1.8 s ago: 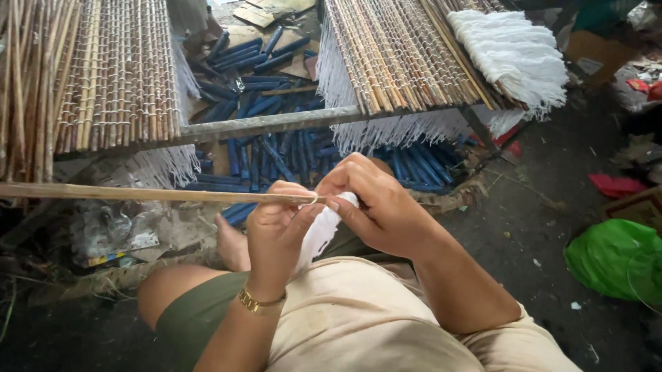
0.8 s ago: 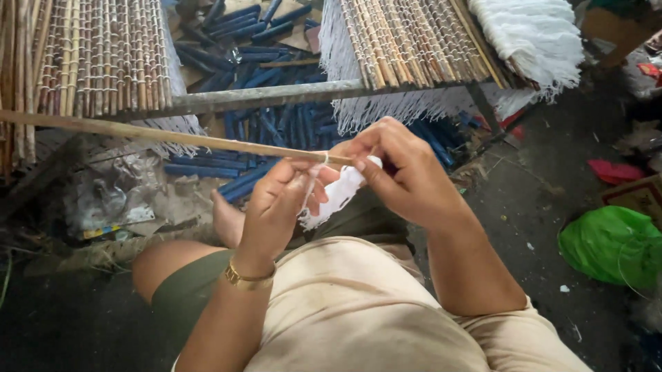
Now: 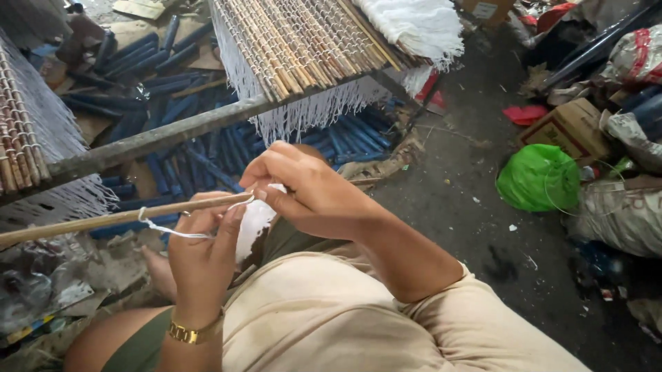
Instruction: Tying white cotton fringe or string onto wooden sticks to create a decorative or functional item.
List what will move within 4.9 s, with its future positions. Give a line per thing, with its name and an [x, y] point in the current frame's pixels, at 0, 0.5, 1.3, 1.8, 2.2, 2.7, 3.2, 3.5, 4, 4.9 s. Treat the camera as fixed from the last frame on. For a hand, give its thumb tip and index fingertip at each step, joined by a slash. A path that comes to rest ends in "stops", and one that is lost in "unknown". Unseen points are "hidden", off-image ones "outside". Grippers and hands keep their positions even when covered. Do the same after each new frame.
long wooden stick: [129, 216] [105, 200] [28, 212] [100, 205] [123, 211] [129, 205] [105, 203] [45, 214] [29, 192] [121, 155]
bundle of white cotton strings: [257, 217] [260, 220] [241, 217] [242, 220] [252, 222] [259, 225] [258, 221] [268, 215] [239, 221] [301, 180]
left hand: [244, 205]/[245, 204] [233, 196]/[231, 214] [200, 199]/[225, 200] [194, 204]/[208, 203] [218, 212]/[223, 208] [216, 208]/[214, 204] [191, 212]/[192, 190] [150, 205]/[168, 186] [95, 201]/[121, 213] [31, 225]/[57, 223]
right hand: [255, 191]/[247, 186] [254, 191]/[254, 185] [256, 180]/[248, 179] [251, 186]/[251, 186] [263, 186]/[242, 181] [246, 194]/[250, 184] [271, 183]/[241, 169] [266, 174]/[255, 168] [243, 179]/[228, 170] [309, 114]/[303, 109]

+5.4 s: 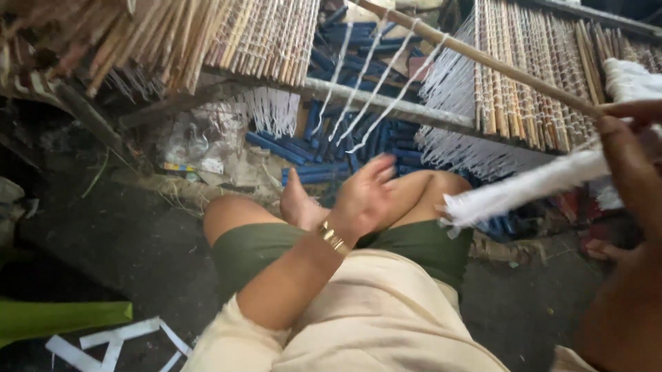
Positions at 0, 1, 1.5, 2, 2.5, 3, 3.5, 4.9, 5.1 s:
long wooden stick: [445, 40] [334, 86] [335, 94] [332, 92] [324, 82] [317, 80] [302, 62] [387, 65] [355, 69]
bundle of white cotton strings: [533, 186] [460, 198] [469, 195] [476, 192] [456, 198] [462, 199] [446, 200] [508, 203] [492, 204]
left hand: [378, 157]/[379, 160] [424, 152]/[431, 152] [458, 172]/[450, 175] [463, 182]/[469, 180] [434, 155]/[432, 158] [411, 138]/[420, 150] [338, 111]/[352, 108] [397, 103]/[407, 80] [470, 179]/[472, 179]
right hand: [610, 116]/[604, 114] [510, 174]/[501, 165] [508, 177]/[494, 167] [493, 175]/[490, 173] [494, 172]/[505, 177] [499, 170]/[506, 178] [499, 171]/[500, 178] [564, 164]/[573, 161] [539, 181]/[528, 166]

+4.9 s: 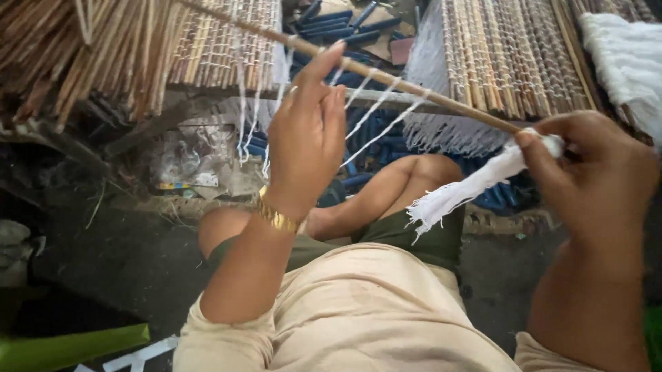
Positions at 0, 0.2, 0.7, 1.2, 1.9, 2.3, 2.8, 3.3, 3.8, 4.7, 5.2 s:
long wooden stick: [336, 60] [300, 71] [274, 108] [286, 98] [274, 99] [267, 93] [274, 89] [273, 66] [286, 82] [288, 88] [299, 93]
bundle of white cotton strings: [478, 182] [459, 186] [442, 181] [448, 182] [435, 193] [442, 188] [441, 190] [446, 184] [444, 196] [435, 197] [433, 198]
left hand: [341, 99]/[346, 75] [426, 165]/[434, 164] [433, 175]/[432, 161] [436, 182]/[427, 178] [430, 170]/[429, 168] [449, 170]/[426, 182] [448, 172]/[438, 173] [444, 183]/[436, 175] [449, 166]/[435, 178] [411, 158]/[409, 162] [423, 162]/[439, 165]
right hand: [526, 135]/[535, 130] [501, 156]/[488, 142] [475, 161]/[461, 156] [472, 160]/[466, 170] [453, 162]/[462, 171] [454, 161]/[457, 164] [467, 160]/[459, 164] [461, 170]/[461, 161] [462, 159]/[475, 169] [456, 159]/[469, 172] [474, 154]/[467, 172]

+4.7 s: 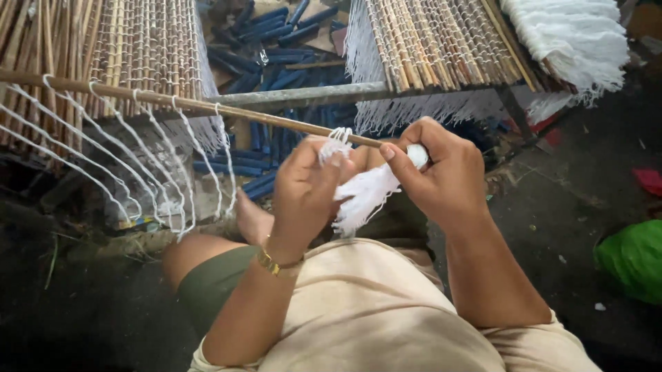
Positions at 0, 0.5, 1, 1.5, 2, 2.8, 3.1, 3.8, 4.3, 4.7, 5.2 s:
long wooden stick: [197, 105] [208, 109] [216, 115] [231, 124] [229, 128] [167, 87] [165, 79] [251, 106] [243, 143] [248, 135] [248, 113]
bundle of white cotton strings: [375, 186] [372, 188] [374, 186] [387, 182] [381, 188] [368, 174] [380, 171] [402, 172] [371, 199] [368, 191] [372, 184]
left hand: [340, 153]/[341, 157] [354, 154]/[372, 154] [344, 154]/[353, 157] [315, 153]/[317, 156] [327, 160]/[314, 149] [236, 137]/[255, 121] [265, 131]/[283, 139] [358, 150]/[369, 136] [365, 176]/[365, 174] [332, 168]/[329, 164] [315, 153]/[324, 151]
right hand: [387, 144]/[402, 155] [400, 138]/[400, 156] [383, 147]/[399, 152] [407, 151]/[396, 149] [408, 152]/[413, 151] [395, 143]/[402, 141] [408, 127]/[419, 129] [413, 144]/[403, 135] [380, 162]/[375, 158] [395, 153]/[378, 151] [386, 149]/[391, 149]

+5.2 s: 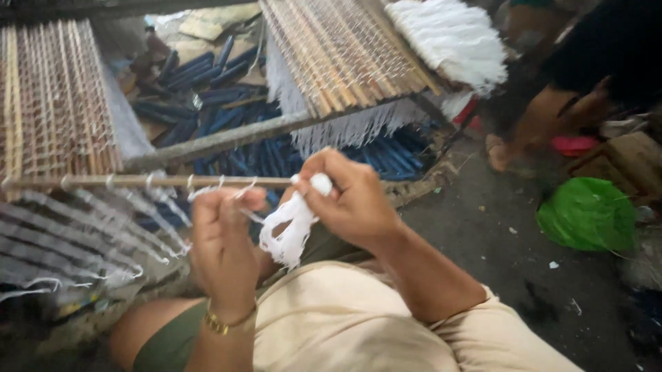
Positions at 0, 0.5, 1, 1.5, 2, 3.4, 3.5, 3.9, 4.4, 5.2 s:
long wooden stick: [150, 181] [116, 165] [140, 176] [140, 183] [106, 150] [89, 245] [101, 241] [108, 243] [139, 224] [89, 205]
bundle of white cotton strings: [294, 219] [302, 201] [294, 206] [295, 217] [303, 212] [307, 230] stops
left hand: [231, 203]/[242, 197] [296, 198]/[281, 188] [298, 208]/[278, 195] [258, 195]/[267, 212] [285, 200]/[283, 190] [97, 244]/[118, 235] [126, 240]/[146, 229] [216, 225]/[234, 223] [261, 231]/[263, 228] [262, 223]/[250, 215]
right hand: [299, 183]/[304, 182] [313, 168]/[299, 177] [296, 178]/[292, 183] [299, 189]/[300, 184] [314, 169]/[299, 168] [371, 192]/[376, 178] [357, 173]/[358, 162] [257, 232]/[240, 223] [259, 230]/[263, 205] [288, 194]/[277, 188]

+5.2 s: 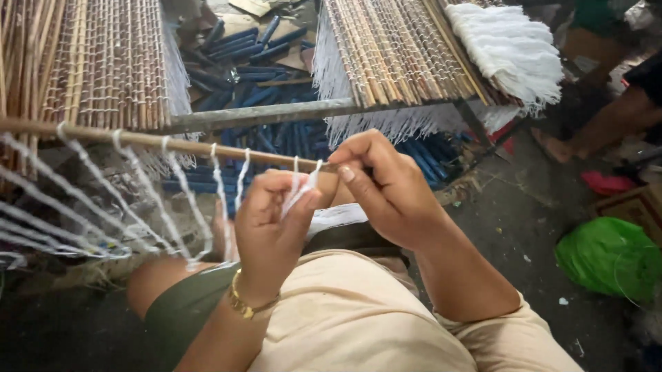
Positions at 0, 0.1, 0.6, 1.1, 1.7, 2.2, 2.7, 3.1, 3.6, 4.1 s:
long wooden stick: [165, 144] [166, 142] [166, 144] [165, 157] [184, 24] [253, 26] [285, 27] [300, 27] [330, 20] [330, 36]
left hand: [312, 194]/[301, 184] [314, 192]/[314, 189] [324, 198]/[323, 188] [304, 186]/[304, 187] [284, 171]/[294, 192] [273, 217]/[285, 231] [277, 219]/[288, 232] stops
right hand: [347, 169]/[335, 162] [342, 171]/[337, 164] [342, 166]/[335, 164] [352, 166]/[329, 156] [395, 99]/[378, 87] unknown

